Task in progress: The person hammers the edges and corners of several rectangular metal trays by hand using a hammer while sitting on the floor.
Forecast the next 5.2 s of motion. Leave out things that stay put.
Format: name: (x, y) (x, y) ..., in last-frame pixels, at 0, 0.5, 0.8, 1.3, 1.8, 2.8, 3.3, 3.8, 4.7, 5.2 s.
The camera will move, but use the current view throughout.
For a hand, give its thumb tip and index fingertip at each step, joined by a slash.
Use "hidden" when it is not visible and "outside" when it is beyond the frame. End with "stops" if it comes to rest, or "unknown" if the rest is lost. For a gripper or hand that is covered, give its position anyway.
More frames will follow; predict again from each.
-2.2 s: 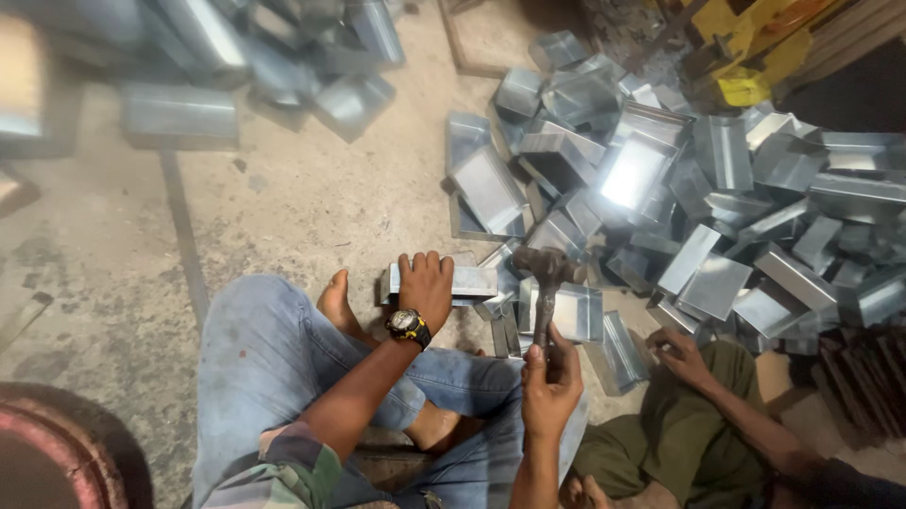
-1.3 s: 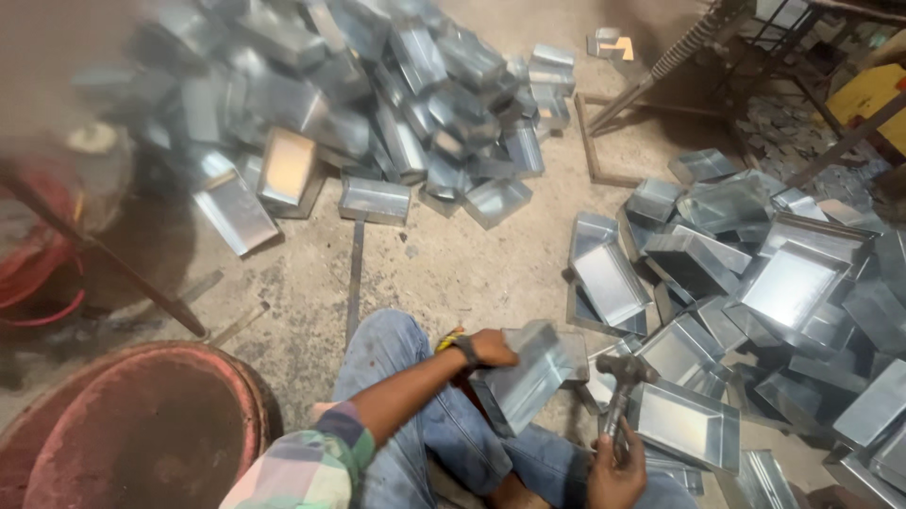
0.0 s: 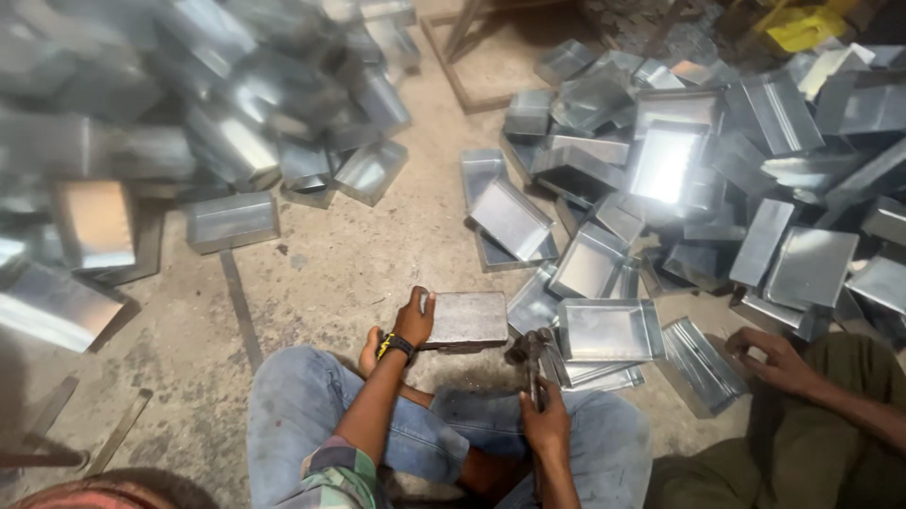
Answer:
hammer: (534, 373) (528, 383) (527, 401) (528, 389) (527, 362) (526, 335) (510, 323) (555, 329) (529, 316) (583, 351)
rectangular metal tray: (609, 331) (607, 335) (600, 327) (460, 312) (465, 302) (465, 290) (460, 319) (477, 300) (461, 269) (461, 312)
left hand: (433, 294)/(425, 291) (566, 347)/(570, 314) (566, 351)/(569, 351) (427, 358)/(431, 349) (480, 298)/(456, 263) (463, 304)/(457, 261) (455, 331)/(454, 285) (447, 299)/(446, 282) (465, 292)/(447, 245) (461, 340)/(446, 284)
right hand: (521, 392)/(538, 377) (518, 395)/(534, 380) (517, 399)/(530, 383) (515, 402)/(526, 388) (520, 384)/(514, 397) (532, 359)/(520, 386) (520, 353)/(509, 375) (553, 354)/(532, 375) (527, 355)/(516, 378) (556, 380)/(531, 380)

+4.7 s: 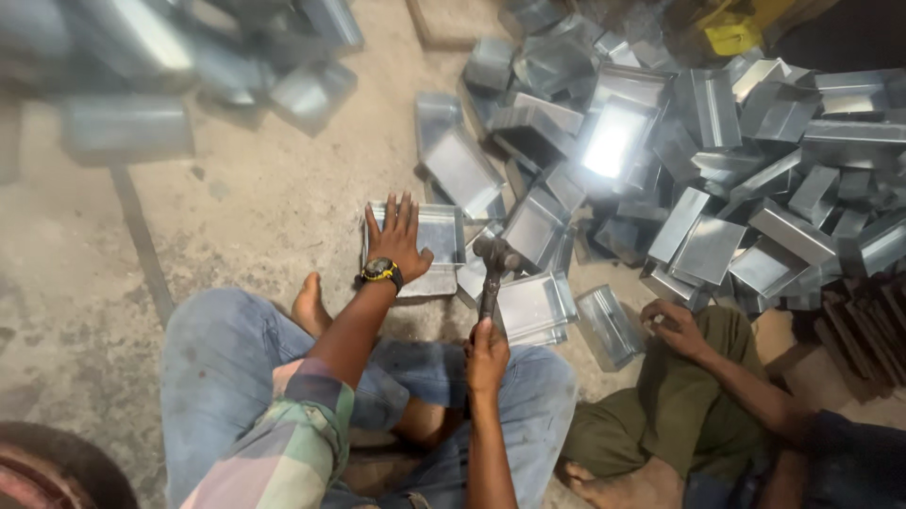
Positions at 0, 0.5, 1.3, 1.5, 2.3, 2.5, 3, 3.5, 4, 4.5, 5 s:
hammer: (490, 288) (553, 324) (525, 309) (580, 342) (500, 306) (495, 306) (511, 316) (515, 314) (554, 308) (438, 300) (452, 300)
rectangular metal tray: (415, 236) (413, 283) (416, 276) (415, 281) (417, 283) (416, 279) (421, 284) (433, 278) (437, 278) (440, 275) (443, 273)
left hand: (425, 260)/(410, 209) (420, 308)/(408, 249) (412, 271)/(417, 256) (426, 287)/(422, 259) (413, 281)/(419, 266) (406, 281)/(411, 258) (368, 285)/(367, 262) (388, 291)/(376, 261) (391, 293)/(379, 264) (386, 289)/(378, 268) (383, 289)/(380, 269)
right hand: (486, 326)/(472, 349) (527, 351)/(499, 350) (525, 345)/(501, 358) (565, 383)/(530, 370) (502, 339)/(494, 350) (499, 342)/(495, 356) (506, 346)/(492, 366) (537, 342)/(526, 340) (543, 343)/(535, 333) (453, 341)/(458, 362) (468, 356)/(465, 369)

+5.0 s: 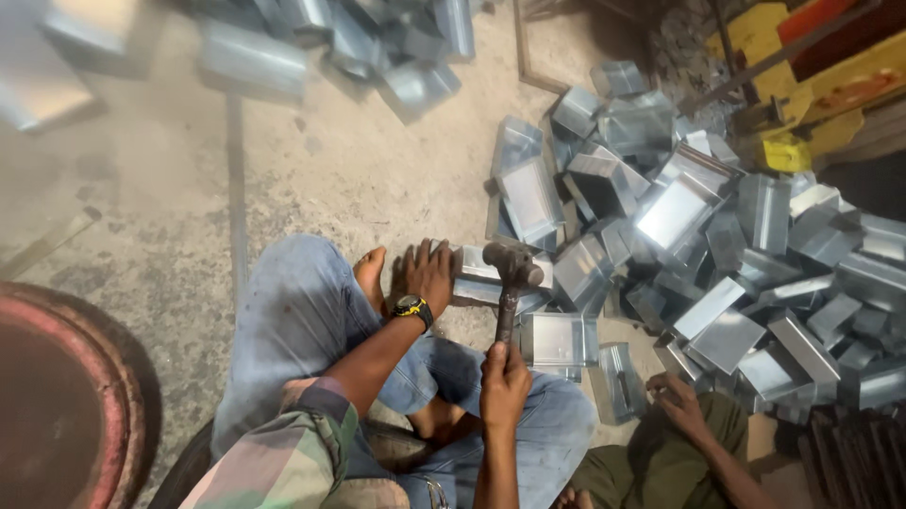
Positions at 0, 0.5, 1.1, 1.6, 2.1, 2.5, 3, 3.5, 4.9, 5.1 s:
hammer: (508, 301) (484, 299) (472, 280) (537, 300) (492, 300) (514, 309) (564, 320) (589, 330) (561, 340) (509, 303)
rectangular metal tray: (500, 276) (497, 279) (472, 289) (486, 278) (487, 275) (471, 268) (469, 268) (482, 271) stops
left hand: (441, 272)/(444, 253) (444, 274)/(445, 250) (431, 285)/(426, 292) (445, 274)/(437, 261) (434, 271)/(432, 258) (438, 259)/(429, 241) (509, 290)/(509, 260) (496, 275)/(499, 266) (447, 279)/(441, 247) (448, 283)/(441, 258)
right hand: (508, 356)/(500, 368) (649, 392)/(641, 380) (659, 385)/(651, 372) (648, 393)/(639, 379) (649, 390)/(640, 376) (652, 400)/(645, 387) (578, 360)/(569, 360) (567, 356)/(545, 357) (528, 362)/(510, 362) (504, 339)/(492, 351)

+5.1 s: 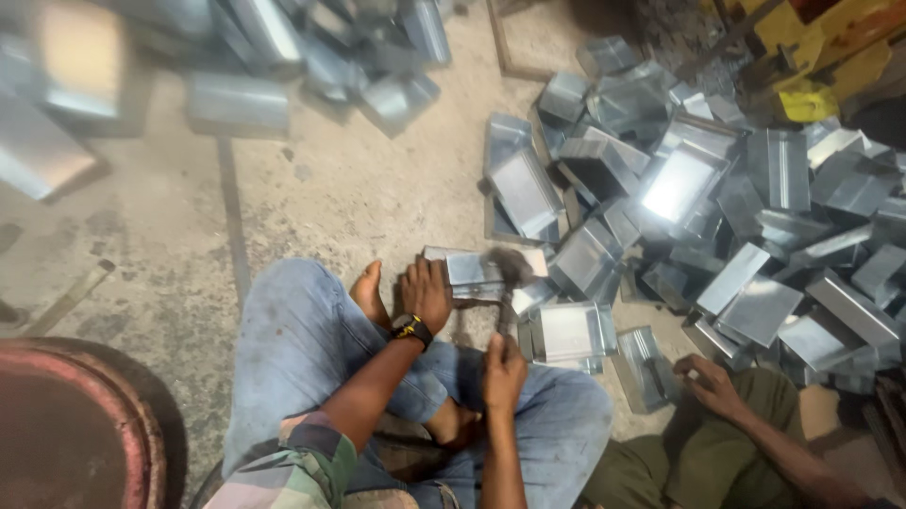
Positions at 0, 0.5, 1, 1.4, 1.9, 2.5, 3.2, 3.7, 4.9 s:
hammer: (505, 300) (567, 317) (585, 338) (588, 338) (616, 366) (623, 366) (562, 316) (592, 319) (520, 276)
rectangular metal tray: (486, 270) (457, 253) hidden hidden hidden hidden hidden hidden hidden
rectangular metal tray: (573, 332) (573, 332) (573, 332) (573, 332) (563, 339) (533, 318) (446, 259) (465, 247) (461, 265)
left hand: (447, 287)/(437, 264) (422, 259)/(420, 268) outside (455, 255)/(437, 225) (559, 339)/(559, 315) (518, 292)/(505, 288) (469, 250)/(446, 214) (478, 253)/(468, 206) (471, 283)/(467, 230)
right hand: (504, 336)/(495, 350) (548, 342)/(528, 351) (575, 328)/(555, 339) (578, 356)/(559, 366) (601, 383)/(573, 386) (603, 383)/(572, 383) (558, 348)/(530, 358) (562, 343)/(538, 349) (523, 303)/(514, 317)

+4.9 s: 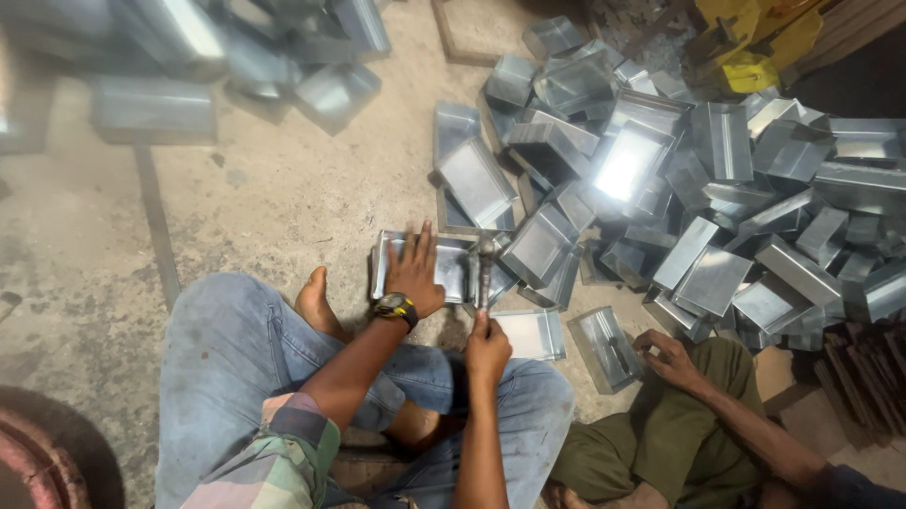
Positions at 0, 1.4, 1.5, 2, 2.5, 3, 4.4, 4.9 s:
hammer: (484, 280) (526, 303) (544, 313) (504, 305) (492, 296) (488, 283) (536, 328) (614, 326)
rectangular metal tray: (426, 269) (430, 255) (432, 250) (428, 249) (426, 255) (419, 280) (426, 277) (459, 281)
left hand: (436, 290)/(427, 235) (440, 275)/(432, 217) (441, 270)/(433, 213) (443, 271)/(433, 213) (441, 276)/(432, 219) (432, 305)/(426, 244) (429, 276)/(431, 260) (432, 288)/(427, 267)
right hand: (489, 308)/(482, 323) (518, 339)/(500, 350) (530, 353)/(509, 359) (500, 332)/(495, 344) (489, 330)/(481, 345) (486, 316)/(475, 331) (527, 367)/(502, 372) (588, 385)/(553, 373)

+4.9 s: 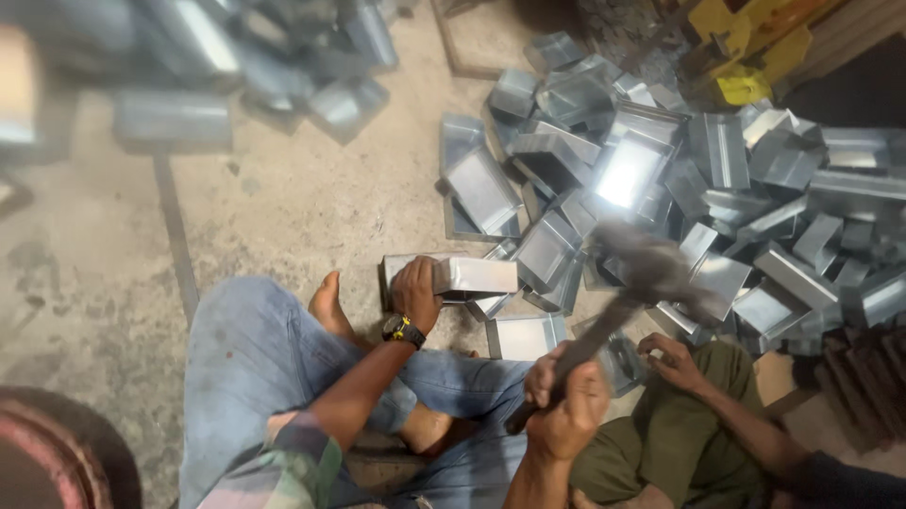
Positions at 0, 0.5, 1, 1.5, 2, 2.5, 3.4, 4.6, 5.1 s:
hammer: (616, 314) (487, 281) (476, 294) (516, 305) (477, 305) (544, 322) (524, 313) (455, 300) (528, 299)
rectangular metal tray: (467, 277) (471, 277) (468, 272) (463, 271) (464, 273) (433, 279) (444, 276) (452, 275) (431, 270)
left hand: (439, 286)/(435, 265) (435, 285)/(435, 267) (436, 287)/(433, 269) (429, 283)/(431, 267) (428, 286)/(427, 268) (440, 268)/(442, 260) (387, 281)/(385, 264) (396, 289)/(393, 268) (415, 260)/(418, 246)
right hand: (592, 369)/(558, 359) (512, 321)/(505, 340) (495, 337)/(494, 356) (510, 356)/(495, 368) (486, 354)/(480, 368) (536, 368)/(519, 375) (520, 353)/(501, 363) (461, 344)/(457, 352) (524, 353)/(510, 354)

